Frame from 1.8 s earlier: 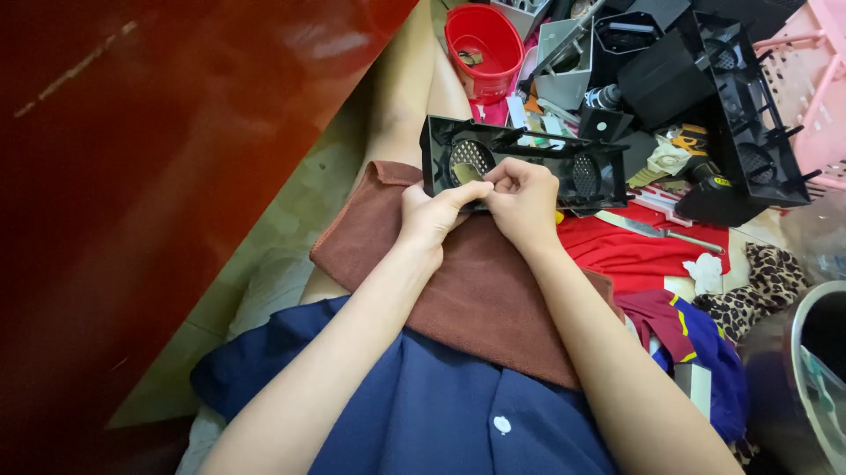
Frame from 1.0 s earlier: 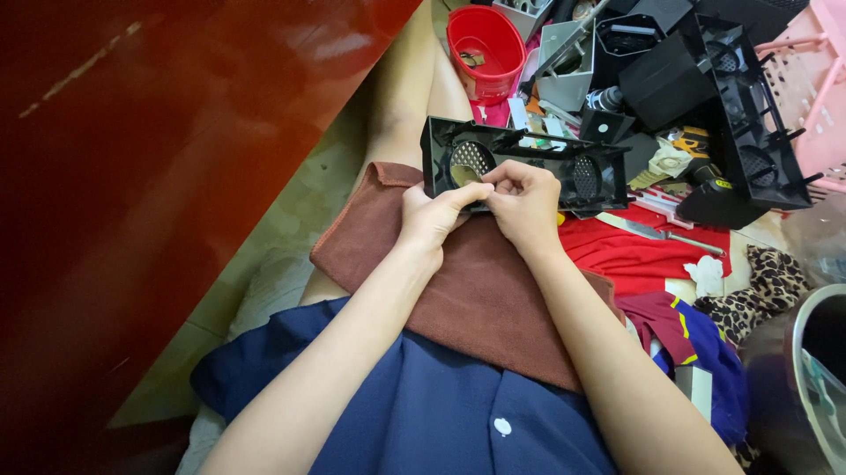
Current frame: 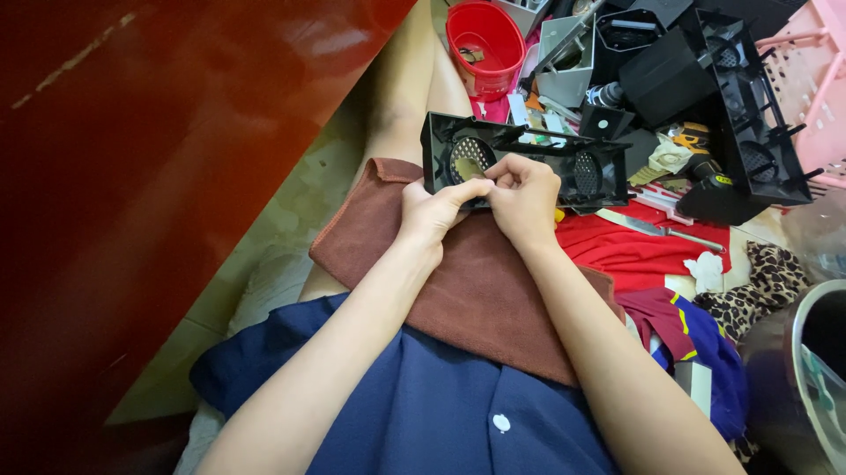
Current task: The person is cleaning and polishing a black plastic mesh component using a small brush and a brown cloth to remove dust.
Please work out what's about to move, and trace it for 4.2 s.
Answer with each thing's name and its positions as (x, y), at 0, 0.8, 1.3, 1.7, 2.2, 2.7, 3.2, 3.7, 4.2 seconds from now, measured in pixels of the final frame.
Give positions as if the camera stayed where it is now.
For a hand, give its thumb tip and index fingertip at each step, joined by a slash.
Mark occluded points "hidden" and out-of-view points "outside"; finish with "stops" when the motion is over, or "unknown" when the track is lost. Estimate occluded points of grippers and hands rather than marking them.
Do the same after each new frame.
right hand: (487, 184)/(486, 173) (488, 183)/(489, 174) (484, 187)/(484, 175) (483, 191)/(478, 185) (486, 184)/(485, 179) (473, 190)/(484, 198) (477, 185)/(489, 200) (482, 186)/(487, 182) (481, 190)/(486, 191)

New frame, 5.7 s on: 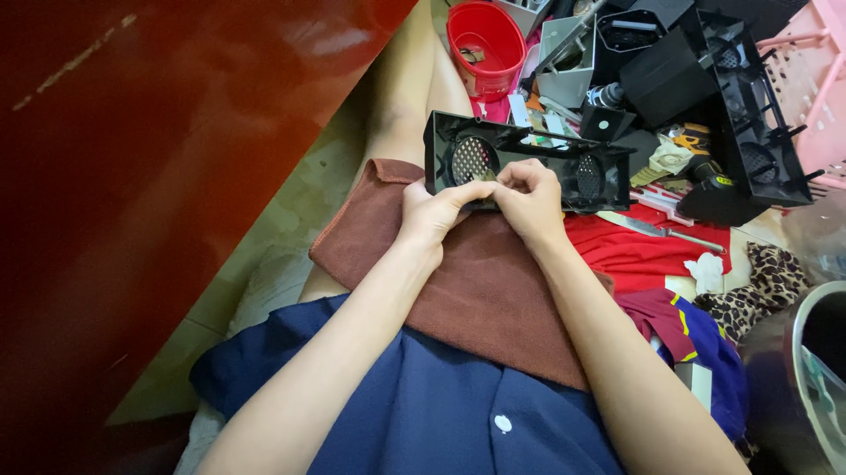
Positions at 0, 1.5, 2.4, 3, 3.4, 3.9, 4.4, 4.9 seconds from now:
small brush with tan bristles: (489, 178) (490, 181) (487, 181) (486, 183) (484, 180) (483, 180) (484, 179) (480, 156)
right hand: (494, 188)/(496, 191) (487, 192)/(493, 181) (487, 193)/(491, 181) (484, 191)/(488, 178) (486, 190)/(492, 174) (483, 191)/(488, 174) (483, 184)/(488, 170) (485, 160)/(492, 147)

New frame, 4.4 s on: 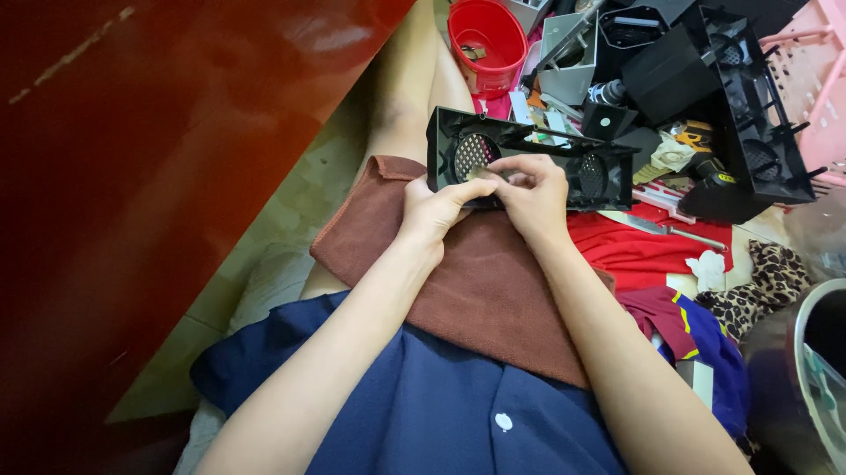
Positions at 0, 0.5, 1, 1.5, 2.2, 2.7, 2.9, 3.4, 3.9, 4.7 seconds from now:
small brush with tan bristles: (486, 174) (483, 151) (491, 141) (511, 135) (515, 137) (523, 135) (520, 137) (499, 138) (495, 141) (512, 171)
right hand: (486, 179)/(492, 165) (488, 155)/(495, 141) (498, 150)/(502, 141) (523, 144)/(511, 126) (531, 149)/(526, 140) (539, 146)/(536, 133) (539, 146)/(531, 136) (514, 140)/(504, 126) (510, 144)/(502, 132) (520, 181)/(525, 174)

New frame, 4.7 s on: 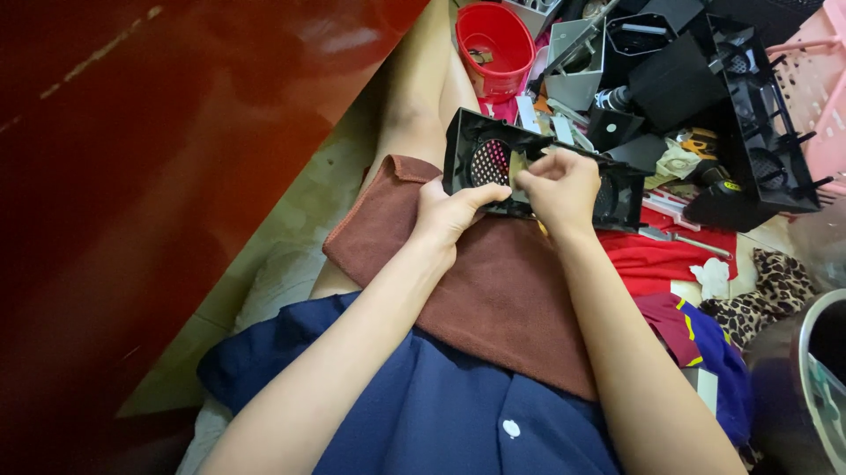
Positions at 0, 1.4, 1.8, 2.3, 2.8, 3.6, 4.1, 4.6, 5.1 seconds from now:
black plastic speaker grille panel: (542, 170) (541, 172) (540, 170) (544, 170) (523, 148) (480, 144) stops
small brush with tan bristles: (520, 170) (497, 197) (492, 195) (496, 197) (486, 178) (453, 186) (464, 184) (447, 187) (444, 175)
left hand: (519, 194)/(482, 178) (502, 175)/(454, 180) (501, 177)/(456, 183) (478, 176)/(453, 181) (432, 159)/(440, 170) (397, 170)/(401, 173) (397, 170)/(399, 175) (403, 164)/(400, 173) (401, 164)/(402, 172)
right hand: (528, 180)/(533, 174) (507, 199)/(500, 187) (498, 204)/(501, 190) (500, 203)/(505, 192) (493, 183)/(502, 170) (462, 190)/(465, 195) (471, 191)/(474, 197) (449, 197)/(454, 202) (460, 187)/(459, 174)

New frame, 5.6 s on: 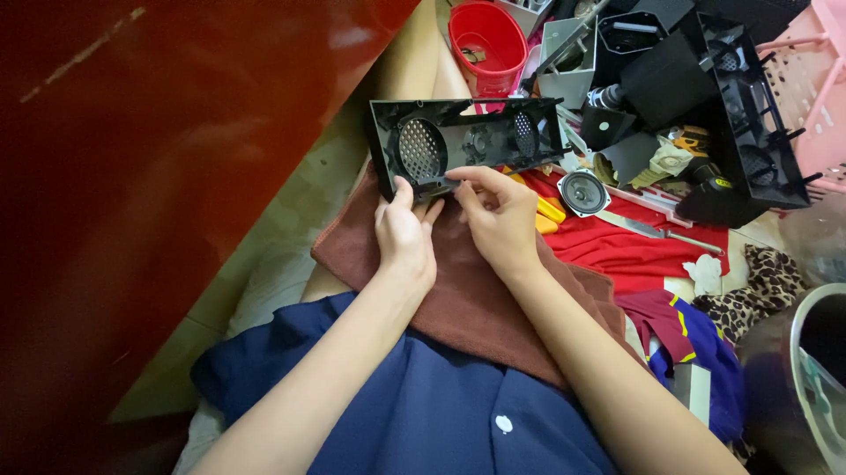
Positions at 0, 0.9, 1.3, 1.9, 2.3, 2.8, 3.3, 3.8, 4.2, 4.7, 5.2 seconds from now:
black plastic speaker grille panel: (467, 144) (468, 145) (469, 147) (466, 149) (469, 147) (497, 147) (490, 159) (467, 163) stops
small brush with tan bristles: (439, 182) (424, 173) (411, 134) (404, 169) (425, 138) (502, 157) (472, 174) (459, 175) (457, 174) (452, 182) (455, 182)
left hand: (391, 168)/(391, 176) (393, 168)/(389, 180) (399, 170)/(383, 179) (397, 170)/(392, 178) (386, 168)/(389, 181) (367, 176)/(385, 188) (400, 190)/(385, 204) (462, 182)/(464, 176) (448, 181)/(457, 174) (445, 189)/(450, 188) (448, 190)/(454, 189)
right hand: (463, 190)/(450, 174) (446, 178)/(436, 162) (420, 133)/(428, 125) (416, 182)/(413, 168) (441, 159)/(440, 149) (508, 163)/(515, 159) (483, 185)/(484, 176) (458, 190)/(454, 180) (457, 183)/(463, 170) (455, 188)/(448, 174) (455, 187)/(453, 176)

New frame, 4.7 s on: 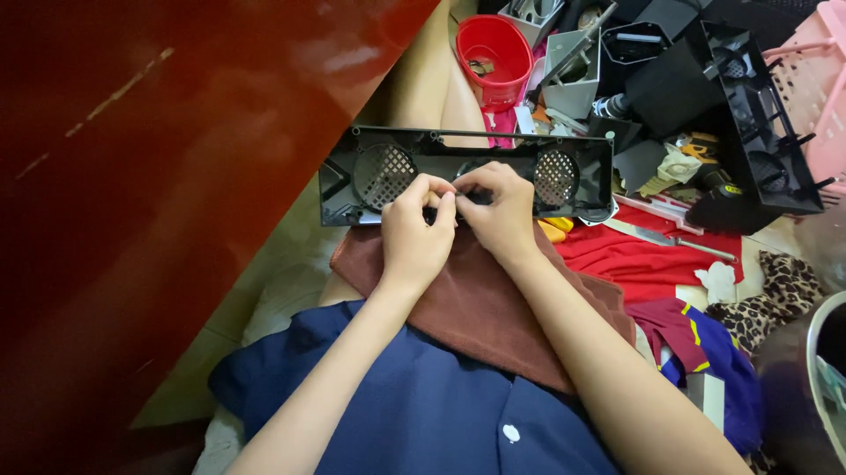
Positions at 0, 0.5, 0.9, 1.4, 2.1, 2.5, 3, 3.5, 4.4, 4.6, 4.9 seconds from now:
small brush with tan bristles: (456, 193) (459, 192) (455, 189) (453, 167) (443, 159) (435, 148) (410, 191) (411, 189) (447, 157) (438, 167) (446, 165)
left hand: (448, 200)/(454, 199) (451, 201)/(457, 200) (451, 204)/(457, 203) (451, 203)/(457, 202) (452, 204)/(457, 202) (451, 206)/(456, 203) (449, 211)/(451, 210) (452, 217)/(457, 214) stops
right hand: (459, 198)/(452, 185) (459, 197)/(457, 187) (453, 195)/(451, 186) (472, 177)/(464, 170) (461, 166)/(441, 162) (453, 139)/(449, 133) (438, 171)/(443, 158) (437, 175)/(437, 175) (465, 157)/(464, 159) (458, 173)/(457, 177) (466, 169)/(466, 169)

